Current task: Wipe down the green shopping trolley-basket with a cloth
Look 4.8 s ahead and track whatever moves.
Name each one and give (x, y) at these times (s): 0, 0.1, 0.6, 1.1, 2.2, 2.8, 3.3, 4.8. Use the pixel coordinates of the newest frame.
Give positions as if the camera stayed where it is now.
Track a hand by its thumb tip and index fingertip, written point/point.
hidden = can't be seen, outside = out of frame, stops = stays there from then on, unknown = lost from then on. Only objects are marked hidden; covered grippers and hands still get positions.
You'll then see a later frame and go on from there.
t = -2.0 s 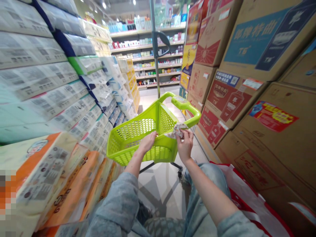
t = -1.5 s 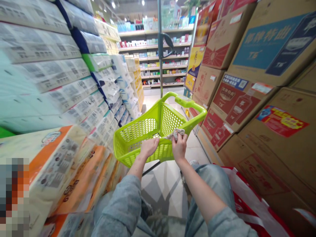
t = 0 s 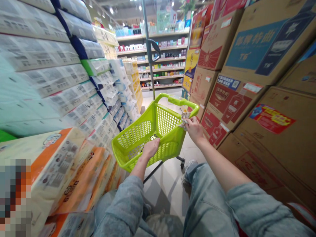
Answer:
grey patterned cloth: (185, 120) (181, 123) (180, 129) (164, 142) (166, 140) (148, 146) (174, 128) (159, 146)
left hand: (158, 139)/(159, 144) (159, 139)/(160, 143) (153, 145)/(153, 147) (155, 143)/(154, 148) unknown
right hand: (185, 124)/(183, 121) (180, 127)/(178, 125) (180, 131)/(179, 129) (166, 145)/(163, 142) (166, 140)/(166, 139) (150, 150)/(147, 146) (173, 130)/(174, 126) (158, 149)/(159, 143)

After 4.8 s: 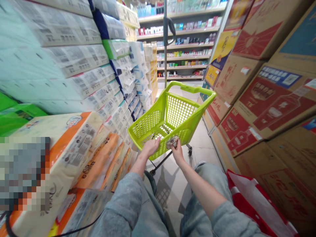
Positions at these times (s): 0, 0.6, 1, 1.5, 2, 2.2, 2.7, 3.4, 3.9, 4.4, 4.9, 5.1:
grey patterned cloth: (172, 142) (166, 148) (169, 142) (165, 146) (162, 145) (160, 145) (159, 151) (159, 152) (179, 128) (168, 133) (186, 116) (180, 121)
left hand: (159, 138)/(157, 147) (159, 137)/(158, 145) (161, 140)/(159, 140) (158, 135)/(158, 143) (150, 134)/(154, 138) (150, 141)/(149, 146) (153, 145)/(152, 145) (153, 145)/(152, 148) (153, 144)/(151, 151) stops
right hand: (171, 144)/(173, 138) (168, 149)/(167, 145) (170, 142)/(169, 142) (166, 148)/(165, 142) (163, 146)/(161, 141) (160, 147)/(158, 144) (161, 153)/(159, 148) (159, 152)/(157, 149) (172, 129)/(172, 125) (169, 137)/(164, 132) (183, 116)/(182, 117) (176, 124)/(174, 124)

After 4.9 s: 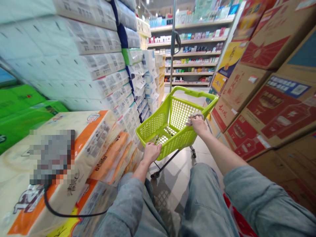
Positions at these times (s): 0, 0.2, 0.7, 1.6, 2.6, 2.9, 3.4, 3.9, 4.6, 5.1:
green shopping trolley: (174, 123) (175, 123) (175, 124) (176, 123) (180, 117) (180, 116) (179, 117) (180, 120) (181, 122) (179, 122)
grey patterned cloth: (194, 119) (188, 123) (169, 138) (169, 135) (186, 125) (185, 123) (185, 125) (183, 140) (189, 134) (192, 146)
left hand: (161, 144)/(158, 152) (161, 144)/(158, 151) (161, 144)/(159, 150) (161, 143)/(159, 149) (177, 144)/(177, 144) (177, 142)/(173, 144) (178, 144)/(174, 145) (178, 147)/(177, 146) (180, 150)/(176, 150) (180, 150)/(176, 150)
right hand: (191, 119)/(190, 120) (184, 126)/(182, 126) (163, 143)/(163, 138) (165, 141)/(164, 138) (185, 127)/(183, 125) (185, 125)/(182, 123) (184, 127)/(181, 124) (184, 145)/(179, 139) (188, 138)/(185, 131) (194, 154)/(191, 144)

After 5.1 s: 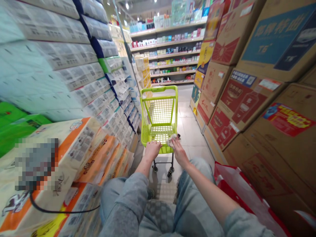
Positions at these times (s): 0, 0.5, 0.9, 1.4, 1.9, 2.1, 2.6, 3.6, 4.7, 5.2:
green shopping trolley: (159, 120) (158, 121) (155, 121) (152, 121) (152, 120) (152, 119) (152, 120) (154, 120) stops
grey patterned cloth: (172, 140) (177, 136) (178, 137) (173, 144) (171, 151) (173, 147) (172, 149) (175, 141) (169, 150) (173, 149)
right hand: (174, 147)/(171, 138) (176, 139)/(175, 133) (177, 139)/(175, 135) (173, 145)/(173, 141) (170, 152)/(171, 147) (174, 148)/(175, 143) (171, 149)/(171, 147) (174, 144)/(174, 137) (168, 153)/(168, 149) (175, 147)/(174, 145)

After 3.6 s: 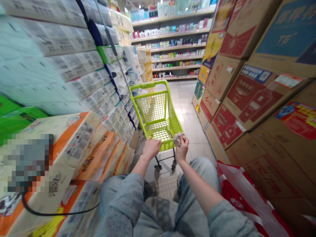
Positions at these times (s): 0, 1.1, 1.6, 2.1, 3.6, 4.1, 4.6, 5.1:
grey patterned cloth: (178, 139) (172, 148) (176, 148) (177, 146) (179, 149) (174, 150) (169, 153) (170, 153)
left hand: (162, 143)/(160, 145) (163, 147)/(165, 143) (164, 147)/(166, 144) (166, 147)/(168, 144) (166, 147)/(167, 143) stops
right hand: (178, 142)/(178, 134) (171, 151)/(171, 147) (179, 145)/(177, 143) (177, 146)/(176, 144) (179, 148)/(178, 147) (173, 148)/(172, 147) (168, 150)/(167, 147) unknown

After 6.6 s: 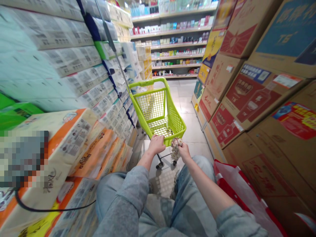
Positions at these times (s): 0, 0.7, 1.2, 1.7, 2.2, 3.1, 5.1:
grey patterned cloth: (176, 147) (171, 136) (161, 140) (180, 131) (168, 140) (174, 137) hidden
left hand: (163, 144)/(165, 140) (152, 142)/(156, 139) (154, 142)/(157, 140) (156, 142)/(158, 140) (162, 144)/(164, 141) (166, 140)/(165, 138) (175, 141)/(176, 140)
right hand: (175, 143)/(174, 140) (171, 138)/(169, 135) (161, 141)/(158, 137) (180, 133)/(177, 132) (168, 142)/(165, 139) (174, 140)/(170, 137) unknown

